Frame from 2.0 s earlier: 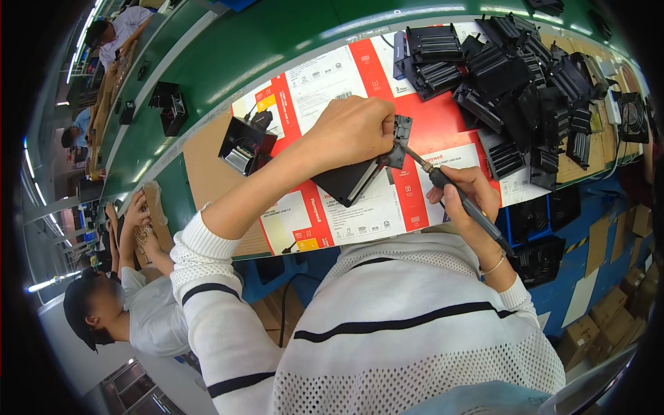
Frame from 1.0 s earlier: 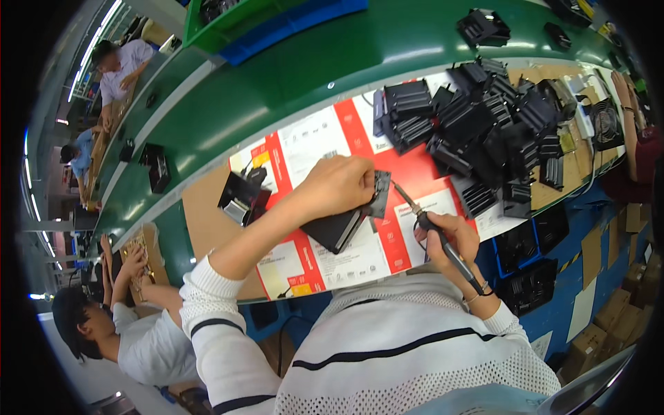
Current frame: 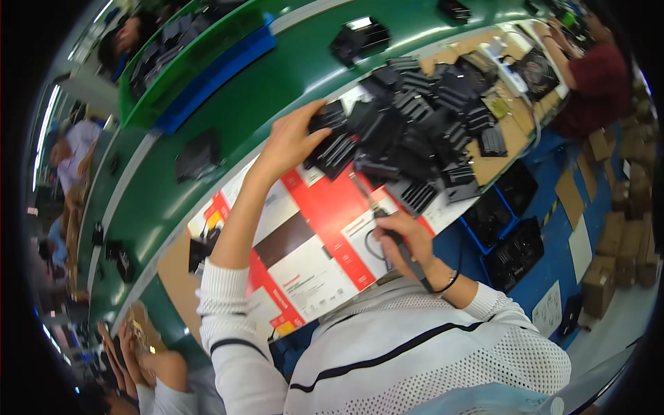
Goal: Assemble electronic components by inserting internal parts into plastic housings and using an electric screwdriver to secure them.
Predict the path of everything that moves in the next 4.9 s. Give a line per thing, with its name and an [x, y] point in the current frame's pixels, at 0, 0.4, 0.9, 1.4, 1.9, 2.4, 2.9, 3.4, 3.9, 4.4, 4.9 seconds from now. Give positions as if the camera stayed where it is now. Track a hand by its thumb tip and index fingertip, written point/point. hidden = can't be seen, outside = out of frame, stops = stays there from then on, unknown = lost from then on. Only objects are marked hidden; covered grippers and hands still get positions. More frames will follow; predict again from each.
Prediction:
soldering iron: [392, 230] [371, 236] [324, 223] [313, 224] [289, 238] [290, 235] [289, 237] [294, 234] [335, 206] [332, 210] [354, 223]
black battery holder plate: [200, 189] [168, 214] [134, 244] [134, 244] [134, 244] [134, 244] hidden hidden hidden hidden hidden
black plastic housing with wires: [201, 256] [201, 256] [201, 256] [236, 249] [248, 243] [248, 246] [249, 245] [252, 248] [277, 314] [282, 263] [284, 263]
black battery holder plate: [327, 119] [262, 193] [301, 229] [297, 229] [301, 220] [301, 220] [302, 221] [302, 223] [303, 224] [311, 228] [310, 229]
left hand: [323, 134]/[322, 107] [261, 183]/[246, 168] [306, 245]/[292, 222] [268, 257]/[259, 245] [279, 256]/[279, 248] [276, 266]/[277, 255] [273, 257]/[271, 249] [266, 262]/[268, 247] [284, 279]/[288, 279] [287, 224]/[288, 225] [289, 219]/[290, 221]
right hand: [381, 238]/[376, 221] [361, 243]/[351, 234] [320, 236]/[298, 213] [312, 232]/[283, 219] [300, 245]/[266, 237] [302, 245]/[268, 237] [280, 252]/[275, 243] [285, 245]/[282, 240] [319, 227]/[312, 220] [328, 222]/[310, 209] [343, 227]/[334, 218]

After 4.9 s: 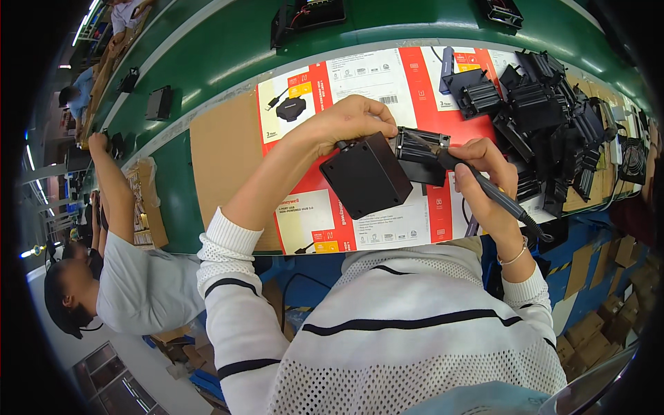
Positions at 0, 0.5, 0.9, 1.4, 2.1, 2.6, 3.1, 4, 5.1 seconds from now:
soldering iron: [472, 176] [471, 175] [471, 176] [459, 162] [414, 140] [439, 156] [469, 173] [475, 194] [473, 198]
black plastic housing with wires: [365, 175] [367, 175] [367, 175] [366, 175] [368, 179] [351, 180] [367, 180] stops
black battery holder plate: [422, 156] [422, 156] [422, 156] [422, 157] [410, 158] [418, 163] [417, 141] stops
left hand: [394, 132]/[391, 134] [394, 132]/[391, 134] [393, 133]/[391, 133] [396, 133]/[392, 133] [398, 131]/[392, 135] [393, 145]/[394, 149] [405, 142]/[401, 142] stops
right hand: [459, 174]/[453, 159] [454, 173]/[449, 158] [456, 175]/[450, 160] [443, 159]/[439, 146] [402, 138]/[401, 133] [422, 165]/[420, 145] [451, 176]/[454, 148] [466, 190]/[464, 176] [463, 194]/[463, 176]

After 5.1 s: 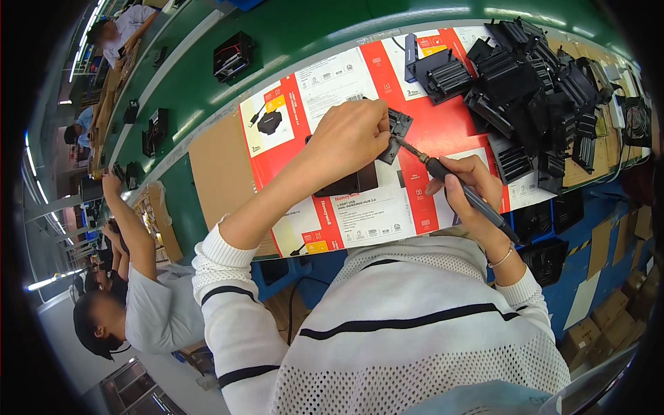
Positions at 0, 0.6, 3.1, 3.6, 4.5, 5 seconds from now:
soldering iron: [456, 185] [455, 190] [468, 174] [472, 173] [464, 166] [454, 193]
black plastic housing with wires: [232, 57] [232, 57] [232, 57] [232, 57] [159, 135] [224, 96]
left hand: [379, 136]/[375, 135] [379, 137]/[375, 135] [379, 135]/[375, 134] [379, 132]/[374, 132] [166, 121]/[161, 125] [223, 112]/[213, 106]
right hand: [445, 182]/[442, 163] [442, 188]/[440, 172] [457, 159]/[449, 156] [474, 160]/[459, 153] [467, 167]/[463, 144] [439, 193]/[448, 170]

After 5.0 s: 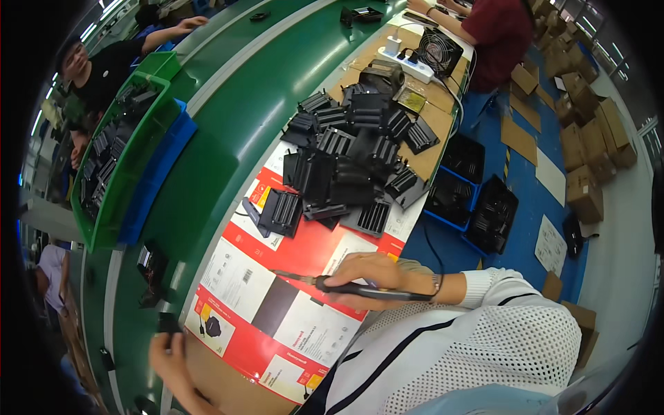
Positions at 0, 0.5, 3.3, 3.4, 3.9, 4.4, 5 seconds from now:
soldering iron: [348, 287] [472, 127] [439, 88] [439, 88] [437, 85] [456, 83] [405, 143]
black plastic housing with wires: [168, 327] [225, 337] [225, 338] [225, 337] [224, 335] [224, 332] [209, 354]
left hand: [176, 338]/[166, 337] [238, 332]/[235, 338] [237, 331]/[235, 336] unknown
right hand: [339, 295]/[328, 281] [463, 113]/[458, 112] [429, 81]/[426, 85] [428, 81]/[425, 85] [426, 78]/[424, 82] [449, 74]/[440, 74] [397, 129]/[386, 122]

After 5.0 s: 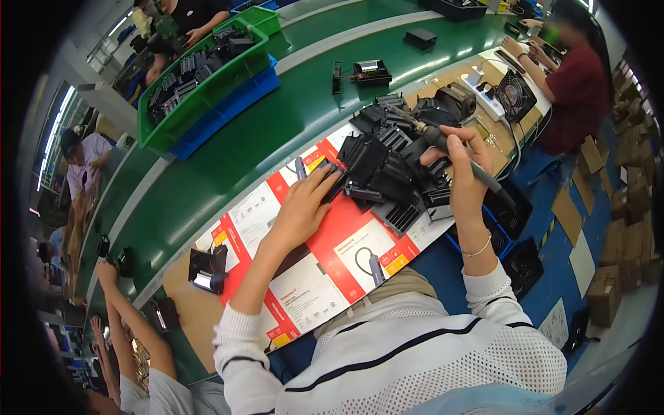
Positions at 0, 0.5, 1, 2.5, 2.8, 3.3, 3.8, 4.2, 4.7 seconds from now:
soldering iron: [456, 154] [400, 181] [382, 175] [293, 182] [355, 149] [414, 137] [366, 165] [296, 239] [300, 250]
black battery holder plate: [330, 182] [312, 227] [319, 233] [279, 245] [305, 243] stops
black plastic housing with wires: [420, 38] [420, 38] [420, 38] [420, 38] [420, 38] [366, 75] [286, 176] [320, 265] [328, 266]
black battery holder plate: [360, 158] [360, 158] [325, 174] hidden [323, 182] stops
left hand: [325, 204]/[331, 174] [318, 237]/[301, 216] [325, 195]/[302, 176] [284, 260]/[270, 235] [288, 204]/[284, 184] [362, 71]/[341, 53] [237, 171]/[272, 174] [261, 289]/[276, 286] [271, 299]/[272, 294]
right hand: [454, 139]/[447, 130] [390, 171]/[384, 161] [378, 167]/[371, 156] [279, 180]/[270, 170] [342, 139]/[342, 119] [410, 132]/[412, 115] [356, 158]/[348, 144] [287, 243]/[278, 240] [294, 261]/[281, 257]

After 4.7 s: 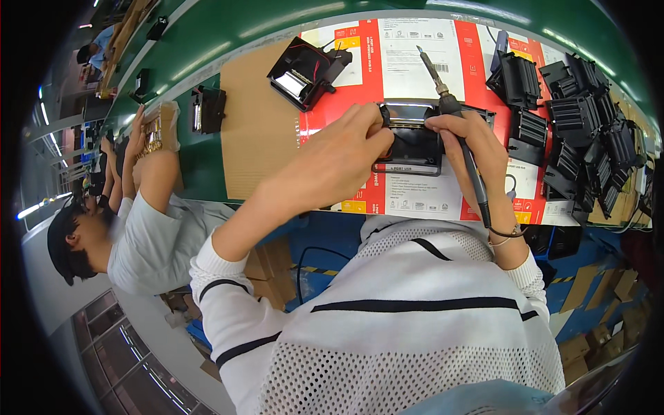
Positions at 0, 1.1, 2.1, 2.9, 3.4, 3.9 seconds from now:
soldering iron: [459, 133] [439, 127] [521, 155] [523, 149] stops
black plastic housing with wires: [409, 138] [392, 134] [407, 161] [412, 158] stops
left hand: [370, 157]/[376, 152] [375, 140]/[385, 126] [436, 117]/[429, 119] [437, 116]/[432, 118] unknown
right hand: [439, 136]/[431, 122] [409, 133]/[411, 122] [510, 141]/[508, 130] [504, 129]/[501, 129] [500, 135]/[498, 131] [501, 134]/[498, 128]

